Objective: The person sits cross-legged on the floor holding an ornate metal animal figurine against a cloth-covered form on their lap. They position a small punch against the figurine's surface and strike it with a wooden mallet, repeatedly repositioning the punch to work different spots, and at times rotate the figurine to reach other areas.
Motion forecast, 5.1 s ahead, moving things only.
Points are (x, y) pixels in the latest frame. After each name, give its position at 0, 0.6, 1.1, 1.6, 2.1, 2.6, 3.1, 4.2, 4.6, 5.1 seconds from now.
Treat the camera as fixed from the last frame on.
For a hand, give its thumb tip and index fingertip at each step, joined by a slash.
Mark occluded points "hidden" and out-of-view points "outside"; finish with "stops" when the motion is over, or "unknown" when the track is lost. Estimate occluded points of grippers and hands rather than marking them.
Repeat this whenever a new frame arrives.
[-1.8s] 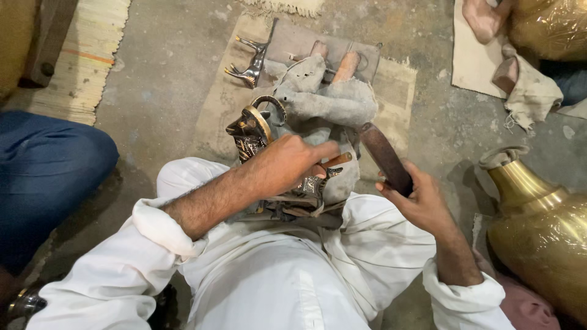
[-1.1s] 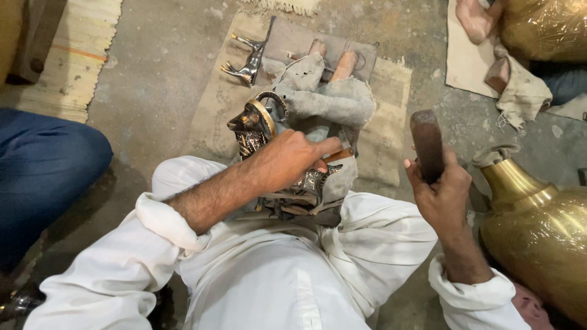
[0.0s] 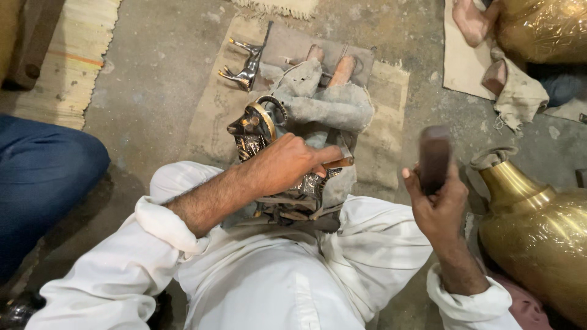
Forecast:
engraved black and gold horned goat figurine: (271, 170) (271, 170) (271, 170) (271, 170) (271, 170) (279, 169) (278, 174) (293, 221) (290, 207) (295, 219)
small brown punch: (337, 164) (335, 164) (334, 155) (334, 158) (268, 126) (240, 104) (237, 125) hidden hidden (246, 174)
dark wooden mallet stick: (435, 160) (413, 171) (385, 169) (398, 162) (389, 216) (340, 267) stops
left hand: (322, 170)/(342, 155) (315, 168)/(336, 158) (327, 167)/(334, 147) (321, 168)/(333, 153) (279, 142)/(273, 124) (254, 114)/(240, 101) (268, 142)/(236, 129) (299, 301)/(288, 288) (289, 244)/(283, 234) (245, 179)/(248, 167)
right hand: (405, 173)/(422, 162) (400, 182)/(417, 168) (386, 188)/(398, 176) (405, 177)/(414, 154) (371, 219)/(375, 209) (323, 209)/(331, 195) (341, 198)/(347, 187) (284, 213)/(291, 187) (284, 205)/(302, 175) (346, 210)/(351, 204)

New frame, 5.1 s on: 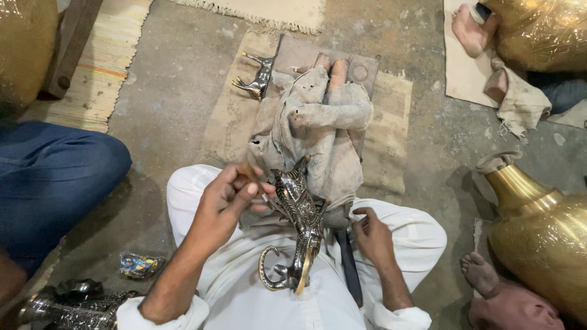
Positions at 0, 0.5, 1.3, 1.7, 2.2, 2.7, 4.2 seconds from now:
small brown punch: (255, 182) (278, 156) (285, 162) (285, 163) (286, 162) (292, 167) (280, 168)
dark wooden mallet stick: (349, 266) (379, 227) (355, 134) (363, 125) (367, 122) (361, 127) (379, 125)
left hand: (255, 186)/(258, 174) (287, 174)/(283, 155) (295, 176)/(281, 156) (292, 178)/(280, 159) (294, 179)/(280, 157) (297, 185)/(288, 161) (291, 180)/(280, 160)
right hand: (353, 220)/(358, 214) (385, 214)/(370, 216) (359, 150)/(352, 121) (370, 143)/(356, 119) (374, 138)/(362, 117) (374, 143)/(366, 119) (385, 144)/(369, 124)

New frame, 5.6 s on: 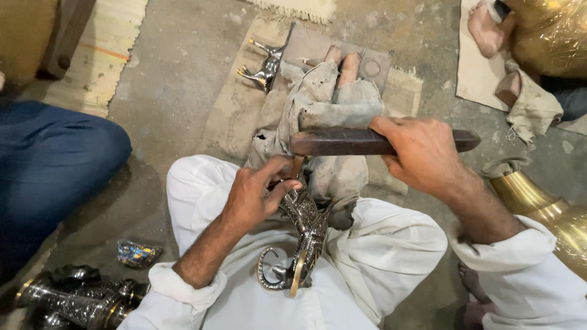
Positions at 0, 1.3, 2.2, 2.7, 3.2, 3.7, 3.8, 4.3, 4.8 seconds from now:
small brown punch: (296, 168) (299, 172) (302, 171) (301, 169) (305, 177) (305, 177) (304, 181) (306, 179) (304, 174)
dark wooden mallet stick: (383, 142) (370, 122) (375, 123) (385, 109) (381, 142) (385, 147) (390, 155) (383, 144) (397, 124)
left hand: (301, 185)/(292, 163) (300, 189)/(294, 166) (303, 189)/(299, 166) (305, 185)/(300, 161) (305, 193)/(300, 171) stops
right hand: (388, 151)/(380, 132) (369, 150)/(380, 132) (381, 149)/(390, 133) (389, 143)/(396, 126) (392, 149)/(392, 132) (396, 159)/(392, 141) (398, 160)/(393, 142) (400, 158)/(394, 144) (398, 153)/(400, 134)

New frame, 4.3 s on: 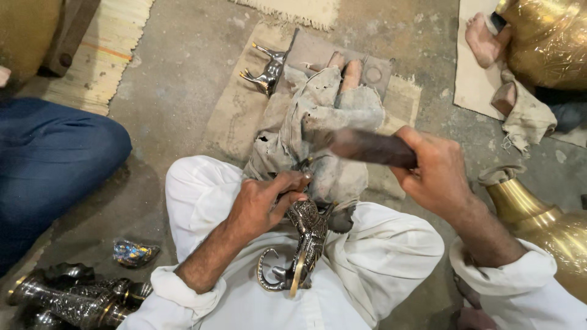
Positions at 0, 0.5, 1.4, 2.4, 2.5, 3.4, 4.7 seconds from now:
engraved black and gold horned goat figurine: (309, 227) (309, 227) (300, 209) (313, 226) (313, 226) (313, 226) (324, 207)
small brown punch: (304, 182) (302, 177) (344, 241) (320, 195) (319, 194) (317, 194) (268, 199)
dark wooden mallet stick: (381, 149) (391, 129) (342, 226) (379, 190) (378, 192) (394, 181) (347, 259)
left hand: (301, 197)/(299, 174) (302, 194)/(296, 172) (345, 253)/(344, 232) (315, 211)/(317, 191) (316, 210)/(317, 190) (314, 206)/(315, 191) (274, 198)/(276, 190)
right hand: (397, 163)/(391, 149) (395, 158)/(397, 140) (334, 232)/(333, 211) (365, 221)/(371, 202) (375, 210)/(387, 193) (409, 195)/(406, 169) (322, 207)/(331, 171)

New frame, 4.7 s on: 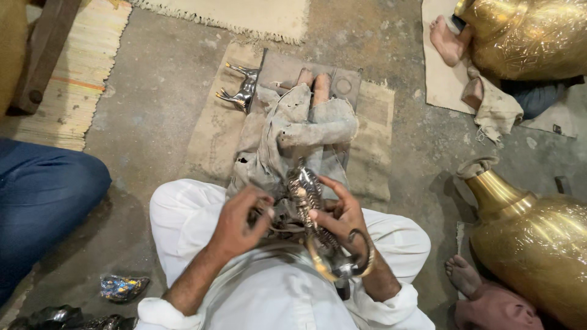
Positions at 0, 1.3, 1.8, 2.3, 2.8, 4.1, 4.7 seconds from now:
engraved black and gold horned goat figurine: (314, 215) (301, 209) (299, 190) (301, 182) (304, 180) (299, 192) (301, 196)
small brown punch: (259, 213) (267, 183) (262, 166) (272, 174) (281, 153) (270, 229) (245, 155)
dark wooden mallet stick: (342, 286) (342, 286) (342, 286) (342, 286) (342, 286) (342, 286) (343, 219)
grey cord strap: hidden (295, 175) (297, 163) (304, 176) (311, 168) (297, 251) (285, 245)
left hand: (265, 211)/(265, 203) (259, 195)/(266, 180) (278, 177)/(268, 178) (287, 206)/(281, 186) (303, 195)/(297, 170) (299, 246)/(293, 209) (247, 163)/(255, 151)
right hand: (313, 215)/(318, 178) (299, 199)/(310, 177) (294, 187)/(310, 166) (300, 185)/(337, 185) (345, 160)/(329, 170) (323, 243)/(327, 217) (349, 196)/(347, 188)

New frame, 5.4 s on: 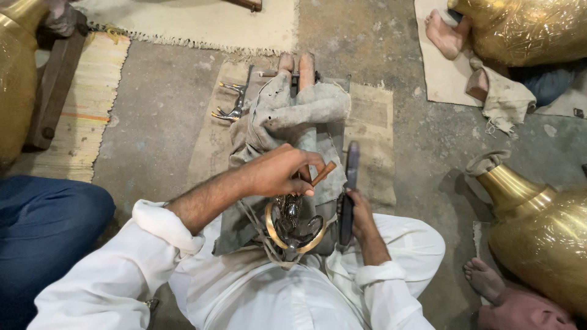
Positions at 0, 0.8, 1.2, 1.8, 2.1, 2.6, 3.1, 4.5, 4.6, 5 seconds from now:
engraved black and gold horned goat figurine: (291, 213) (291, 213) (291, 213) (291, 213) (291, 213) (291, 213) (291, 213) (287, 201) (288, 203) (282, 200)
small brown punch: (322, 174) (321, 175) (327, 183) (327, 183) (329, 182) (329, 184) (314, 179) (280, 271) (281, 283) (309, 264)
dark wooden mallet stick: (349, 194) (370, 207) (377, 190) (393, 187) (386, 185) (380, 192) (403, 190) hidden hidden hidden
grey cord strap: (284, 264) (284, 264) (284, 264) (284, 264) (284, 264) (284, 264) (284, 264) (253, 228) (252, 230) (252, 212)
left hand: (311, 195)/(320, 172) (311, 197)/(318, 172) (313, 203)/(320, 181) (313, 203)/(322, 180) (316, 202)/(323, 180) (313, 203)/(325, 182) (310, 202)/(313, 178) (278, 271)/(282, 259) (282, 278)/(285, 265) (321, 255)/(307, 230)
right hand: (344, 180)/(339, 181) (362, 222)/(359, 209) (370, 213)/(377, 204) (385, 205)/(397, 197) (386, 203)/(396, 190) (387, 211)/(396, 193) (380, 203)/(386, 191) (333, 227)/(324, 224) (332, 227)/(323, 220) (327, 247)/(322, 195)

